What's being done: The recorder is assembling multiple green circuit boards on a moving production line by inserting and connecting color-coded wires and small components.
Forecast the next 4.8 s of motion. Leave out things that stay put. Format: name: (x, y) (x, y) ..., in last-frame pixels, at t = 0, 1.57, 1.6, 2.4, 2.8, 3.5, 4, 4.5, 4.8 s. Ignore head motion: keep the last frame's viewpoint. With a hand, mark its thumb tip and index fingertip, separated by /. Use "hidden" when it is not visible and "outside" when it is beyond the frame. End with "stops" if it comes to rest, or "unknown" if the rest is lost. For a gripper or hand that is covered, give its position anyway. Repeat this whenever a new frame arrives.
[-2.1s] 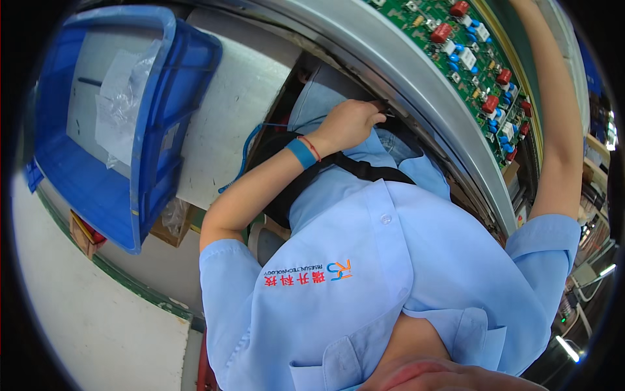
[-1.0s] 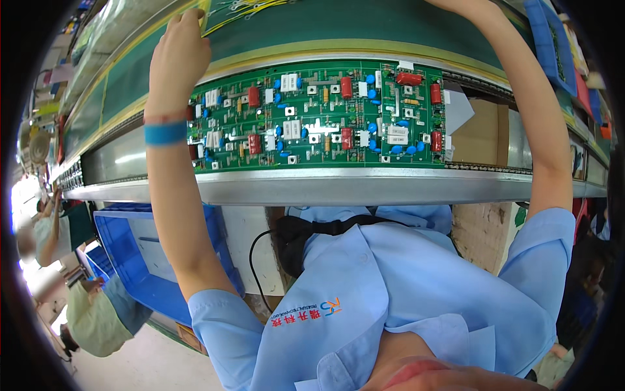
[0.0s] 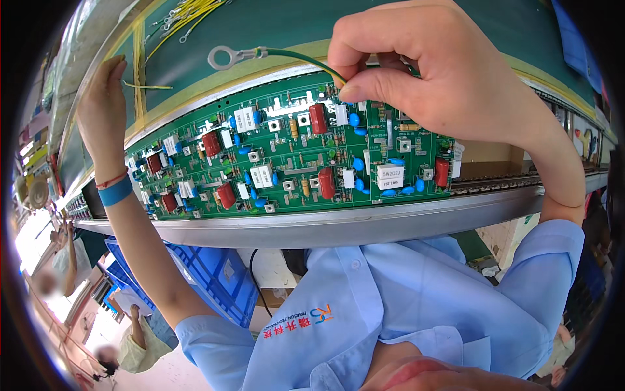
yellow-green ring-terminal wire: (303, 58) (325, 50) (331, 41) (481, 65) (480, 76) (483, 145) (412, 163) (414, 168) (409, 155)
yellow-green ring-terminal wire: hidden (58, 148) (58, 152) (114, 135) (129, 123) (102, 196) (115, 244) (129, 240) (147, 213)
left hand: (121, 65)/(120, 51) (70, 147)/(69, 126) (70, 148)/(69, 127) (127, 154)/(126, 124) (129, 159)/(134, 132) (112, 188)/(105, 153) (111, 254)/(100, 208) (154, 249)/(153, 202) (185, 216)/(165, 183)
right hand: (370, 82)/(374, 67) (386, 61)/(398, 66) (382, 50)/(396, 63) (474, 52)/(480, 53) (481, 55)/(486, 58) (446, 181)/(444, 168) (408, 178)/(411, 175) (406, 187)/(416, 175) (408, 188)/(416, 173)

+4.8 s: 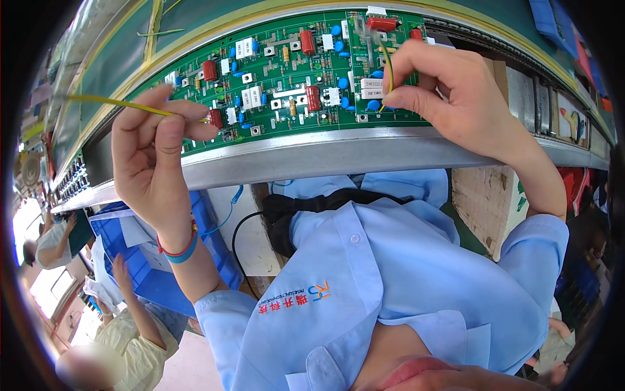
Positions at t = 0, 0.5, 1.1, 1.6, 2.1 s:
yellow-green ring-terminal wire: (390, 66) (375, 46) stops
yellow-green ring-terminal wire: (137, 107) (255, 30) outside (225, 13) (193, 52)
left hand: (171, 113)/(162, 84) (287, 61)/(283, 42) (309, 21)/(299, 5) (276, 29)/(267, 15) (233, 55)/(224, 43)
right hand: (393, 101)/(399, 84) (391, 116)/outside (443, 99)/outside (403, 120)/(369, 1) (402, 106)/outside

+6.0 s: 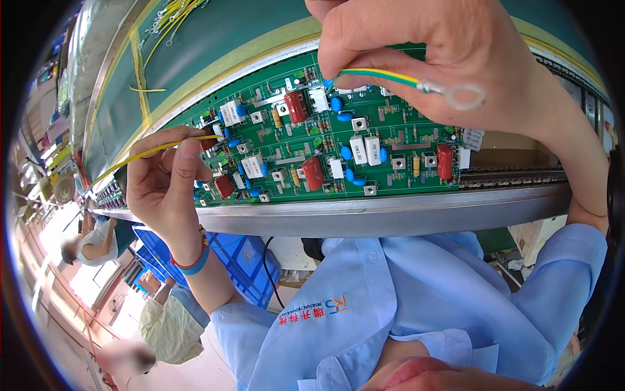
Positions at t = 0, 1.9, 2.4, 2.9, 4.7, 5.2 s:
wide green circuit board panel: (393, 129) (393, 129) (393, 129) (393, 129) (393, 129) (342, 116)
yellow-green ring-terminal wire: (151, 151) (234, 177) (260, 159) (365, 45) stops
yellow-green ring-terminal wire: (393, 76) (422, 70) stops
yellow-green ring-terminal wire: hidden hidden hidden (533, 92) (387, 220) (387, 220)
left hand: (185, 142)/(181, 134) (214, 132)/(207, 132) (217, 121)/(219, 120) (214, 141)/(203, 118) (277, 215)/(266, 209) (283, 210)/(272, 201)

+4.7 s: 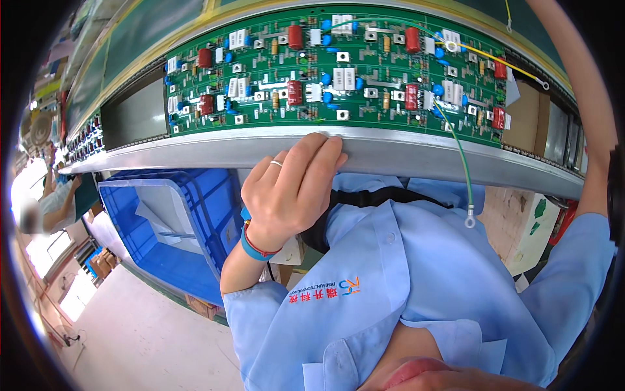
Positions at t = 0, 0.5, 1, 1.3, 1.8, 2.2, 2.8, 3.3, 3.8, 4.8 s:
wide green circuit board panel: (420, 76) (417, 75) (426, 71) (432, 75) (463, 83) (466, 84) (474, 83) (456, 65) stops
yellow-green ring-terminal wire: hidden hidden outside (426, 74) (482, 65) (476, 49) (516, 47) (520, 31) (486, 98) (442, 116)
left hand: (337, 151)/(333, 137) (340, 150)/(333, 136) (335, 144)/(327, 131) (355, 155)/(351, 137) (390, 156)/(389, 143) (378, 122)/(372, 119) (380, 117)/(372, 115) (247, 129)/(236, 132) (252, 117)/(246, 118) (159, 126)/(154, 121)

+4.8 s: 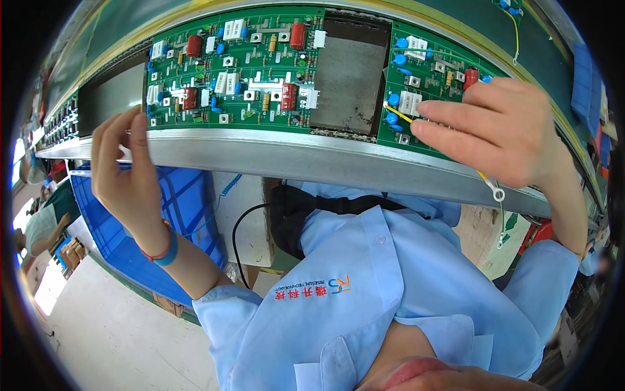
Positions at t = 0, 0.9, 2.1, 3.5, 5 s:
wide green circuit board panel: (461, 93) (504, 155) (590, 192) (584, 187) (584, 187)
wide green circuit board panel: (232, 66) (237, 74) (412, 93) (433, 100) (433, 100)
yellow-green ring-terminal wire: (439, 143) (493, 162) (493, 162) hidden hidden
left hand: (134, 125)/(129, 118) (142, 89)/(133, 83) (309, 78)/(301, 25) outside outside
right hand: (455, 141)/(435, 125) (486, 105)/(463, 96) (572, 171)/(564, 156) (588, 110)/(586, 95) (510, 83)/(506, 77)

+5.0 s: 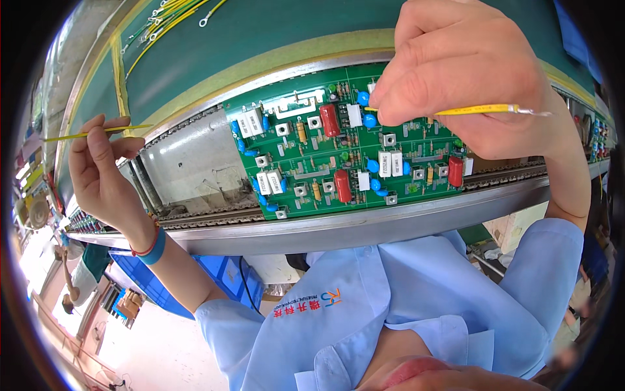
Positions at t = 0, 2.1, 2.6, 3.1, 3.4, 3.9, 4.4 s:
yellow-green ring-terminal wire: (459, 111) (440, 94) stops
yellow-green ring-terminal wire: (93, 133) (188, 122) (299, 109) stops
yellow-green ring-terminal wire: hidden hidden hidden hidden (456, 187) (440, 189) (441, 185)
yellow-green ring-terminal wire: hidden hidden hidden hidden (101, 142) (109, 201) (126, 191)
left hand: (97, 133)/(102, 117) (208, 141)/(204, 131) (139, 63)/(131, 57) (111, 101)/(111, 83) (98, 146)/(94, 128) (96, 205)/(94, 180) (135, 196)/(131, 169)

